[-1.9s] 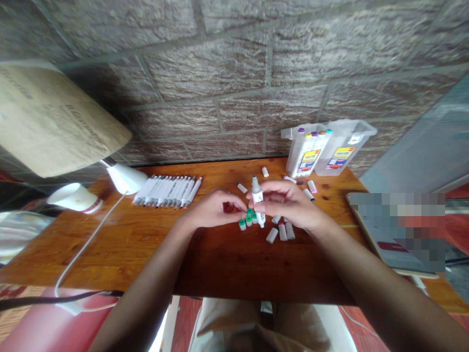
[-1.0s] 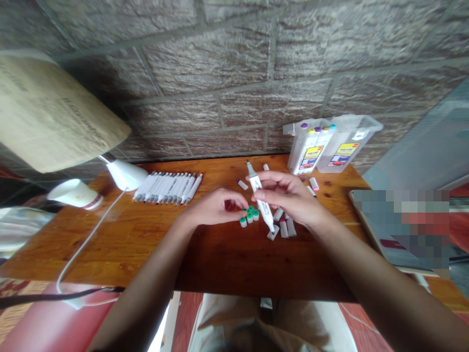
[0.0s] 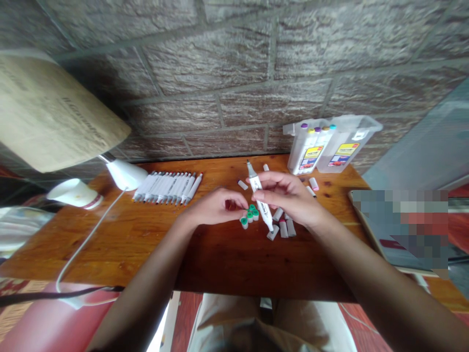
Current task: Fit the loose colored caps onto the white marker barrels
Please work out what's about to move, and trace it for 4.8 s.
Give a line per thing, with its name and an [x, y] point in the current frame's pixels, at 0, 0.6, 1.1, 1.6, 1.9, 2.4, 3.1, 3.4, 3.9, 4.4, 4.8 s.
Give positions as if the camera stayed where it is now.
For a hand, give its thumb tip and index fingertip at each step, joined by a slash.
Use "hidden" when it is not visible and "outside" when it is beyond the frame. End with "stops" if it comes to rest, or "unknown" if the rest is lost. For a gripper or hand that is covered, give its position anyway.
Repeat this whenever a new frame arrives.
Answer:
white dual-tip marker: [260, 198] [260, 198] [261, 197] [261, 197] [264, 193] [268, 186] [280, 172] [276, 177] stops
green-topped white marker cap: hidden [233, 217] [238, 214] [234, 200] [239, 195] [230, 177] [234, 179] stops
left hand: [248, 214]/[249, 212] [243, 215]/[243, 212] [237, 218]/[241, 217] [237, 204]/[238, 199] [243, 195]/[242, 188] [232, 173]/[231, 173] [232, 174]/[232, 173] [233, 172]/[232, 174] stops
right hand: [254, 198]/[248, 184] [253, 197]/[248, 186] [253, 197]/[250, 185] [253, 195]/[250, 186] [257, 190]/[252, 180] [268, 169]/[260, 167] [258, 177]/[254, 172] [255, 182]/[250, 175] [252, 183]/[247, 179] stops

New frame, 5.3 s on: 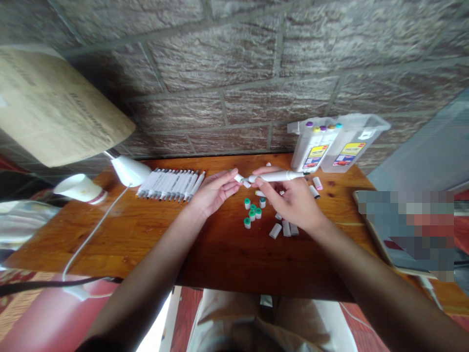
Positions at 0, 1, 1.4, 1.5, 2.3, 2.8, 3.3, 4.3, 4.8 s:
white dual-tip marker: [278, 176] [276, 181] [272, 184] [273, 183] [303, 161] [298, 162] [295, 165] stops
left hand: [238, 172]/[236, 173] [237, 172]/[235, 173] [237, 173]/[236, 173] [237, 172]/[236, 174] [234, 169]/[231, 178] [232, 174]/[230, 182] [231, 179]/[232, 184] [235, 170]/[230, 179] [236, 170]/[231, 179]
right hand: [257, 182]/[252, 177] [258, 185]/[251, 180] [256, 187]/[249, 181] [256, 187]/[249, 180] [281, 158]/[280, 176] [277, 162]/[279, 181] [277, 162]/[279, 184] [276, 162]/[278, 185] [276, 162]/[276, 181]

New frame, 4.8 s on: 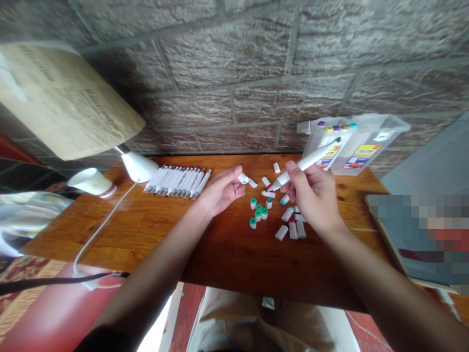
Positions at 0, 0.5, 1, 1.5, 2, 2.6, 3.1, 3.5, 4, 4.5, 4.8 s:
white dual-tip marker: [304, 164] [303, 165] [303, 164] [304, 165] [303, 163] [305, 163] [299, 168] [273, 172] [267, 190] [269, 187] [270, 187]
green-topped white marker cap: [243, 178] [247, 180] [249, 175] [249, 177] [242, 174] [243, 172] [240, 168] [239, 168] [241, 169] stops
left hand: [245, 168]/[238, 177] [247, 173]/[244, 176] [250, 176]/[248, 170] [248, 174]/[248, 169] [242, 164]/[238, 173] [242, 167]/[240, 168] [241, 167]/[240, 161] [242, 169]/[238, 163] [243, 170]/[241, 164] stops
right hand: [287, 161]/[285, 181] [286, 162]/[285, 182] [286, 160]/[285, 182] [288, 159]/[288, 182] [286, 161]/[286, 183] [287, 161]/[281, 174] [284, 169]/[287, 140] [280, 179]/[265, 160] [264, 198]/[260, 202] [267, 195]/[264, 200] [268, 185]/[283, 185]

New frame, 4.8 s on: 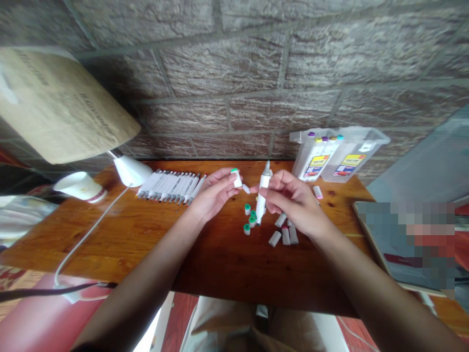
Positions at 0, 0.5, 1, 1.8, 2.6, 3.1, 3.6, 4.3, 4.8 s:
white dual-tip marker: [263, 194] [272, 185] [283, 183] stops
green-topped white marker cap: [236, 178] [242, 183] [250, 192] [252, 196] stops
left hand: [239, 177]/[238, 171] [244, 185]/[242, 177] [251, 194]/[249, 185] [255, 198]/[252, 190] stops
right hand: [261, 192]/[275, 192] [272, 176]/[270, 171] [282, 169]/[275, 166] [282, 167]/[280, 164] [286, 166]/[282, 163] [285, 167]/[284, 166] stops

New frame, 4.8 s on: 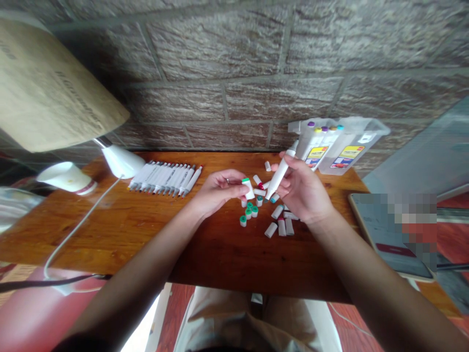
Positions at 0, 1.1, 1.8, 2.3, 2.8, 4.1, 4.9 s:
white dual-tip marker: [281, 171] [272, 179] [258, 193] [253, 199] stops
green-topped white marker cap: [248, 189] [247, 187] [241, 177] stops
left hand: [251, 189]/[247, 183] [251, 188]/[248, 180] [241, 178]/[238, 171] stops
right hand: [282, 155]/[282, 156] [271, 161]/[262, 164] [249, 192]/[243, 193] [245, 201]/[239, 191] stops

